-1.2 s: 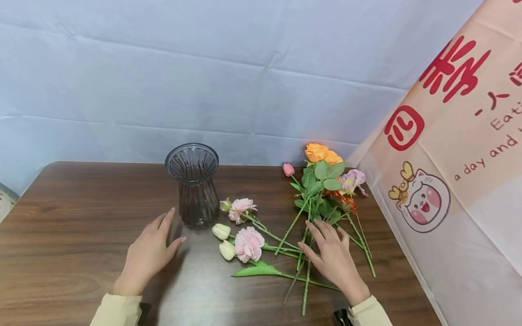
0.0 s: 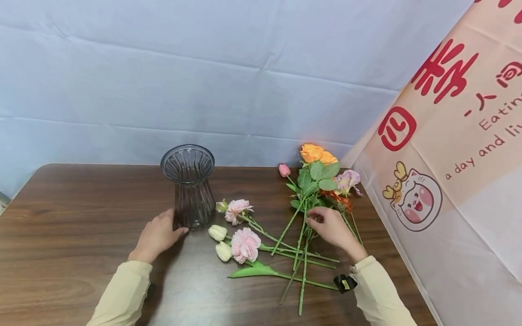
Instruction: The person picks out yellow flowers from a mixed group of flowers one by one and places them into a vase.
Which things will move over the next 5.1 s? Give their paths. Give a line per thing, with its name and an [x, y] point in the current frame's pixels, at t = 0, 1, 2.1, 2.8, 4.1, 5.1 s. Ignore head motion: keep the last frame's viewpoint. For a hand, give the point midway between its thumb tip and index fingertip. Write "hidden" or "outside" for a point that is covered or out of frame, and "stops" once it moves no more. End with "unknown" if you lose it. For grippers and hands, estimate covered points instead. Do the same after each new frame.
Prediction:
yellow-orange rose with leafy stem: [315, 181] [314, 182] [318, 186] [322, 184] [326, 182] [333, 168]
right hand: [312, 218] [307, 206] [312, 207] [318, 205] [314, 203] [315, 185]

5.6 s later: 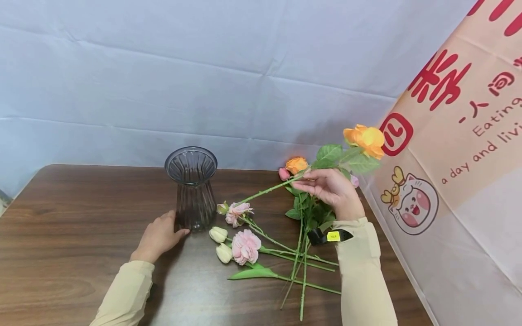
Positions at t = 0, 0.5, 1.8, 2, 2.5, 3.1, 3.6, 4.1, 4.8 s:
yellow-orange rose with leafy stem: [334, 163] [328, 145] [295, 119] [287, 118] [271, 119] [253, 126] [240, 134] [208, 144] [208, 144]
right hand: [311, 174] [305, 156] [268, 140] [261, 140] [245, 144] [231, 152] [229, 163] [234, 161] [252, 163]

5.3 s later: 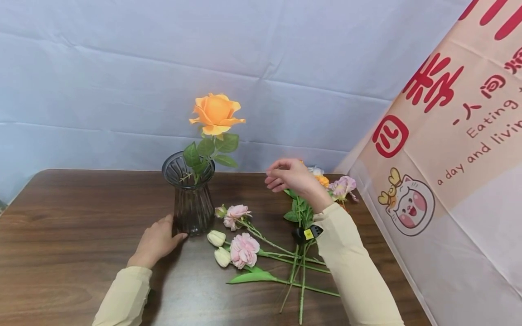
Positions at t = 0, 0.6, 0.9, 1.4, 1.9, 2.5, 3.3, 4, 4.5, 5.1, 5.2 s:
yellow-orange carnation with thin stem: [312, 193] [312, 193] [312, 193] [312, 193] [312, 193] [307, 206] [305, 204] [304, 204] [306, 204] stops
right hand: [273, 173] [302, 193] [309, 207] [312, 225] [311, 231] [309, 232] [310, 229] [311, 227] [311, 231] [313, 227] [314, 226]

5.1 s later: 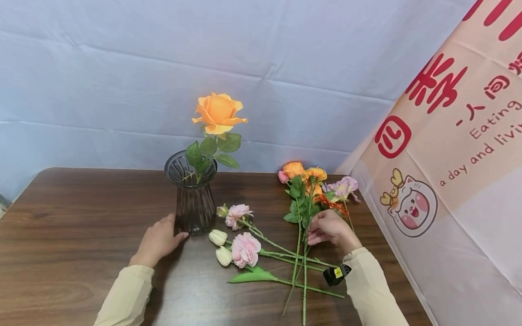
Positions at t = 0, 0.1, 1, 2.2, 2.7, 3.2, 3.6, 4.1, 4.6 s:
right hand: [315, 227] [315, 226] [316, 224] [313, 225] [311, 224] [312, 223] [311, 219] [312, 215] [308, 212]

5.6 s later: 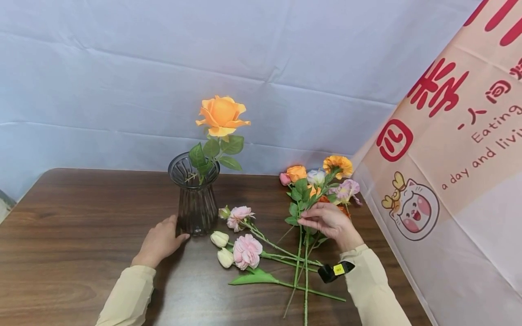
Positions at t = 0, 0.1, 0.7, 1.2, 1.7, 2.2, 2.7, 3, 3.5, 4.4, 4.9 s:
yellow-orange carnation with thin stem: [321, 190] [321, 189] [324, 181] [326, 181] [324, 184] [326, 182] [330, 171] [327, 164] [325, 154] [324, 135] [316, 134]
right hand: [312, 212] [312, 212] [313, 201] [310, 198] [307, 199] [310, 194] [313, 183] [310, 174] [307, 161] [299, 143] [286, 148]

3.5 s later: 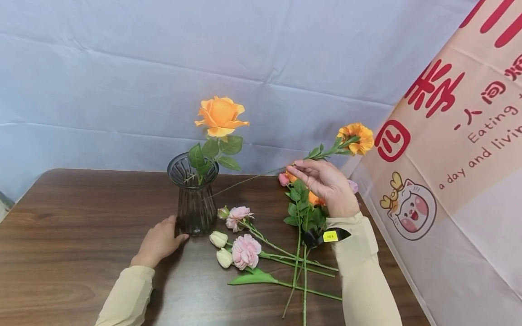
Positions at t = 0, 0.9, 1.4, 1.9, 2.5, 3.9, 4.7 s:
yellow-orange carnation with thin stem: [323, 154] [322, 135] [314, 134] [305, 135] [298, 138] [274, 140] [267, 137]
right hand: [305, 162] [297, 144] [284, 149] [270, 153] [262, 156] [240, 164] [244, 170]

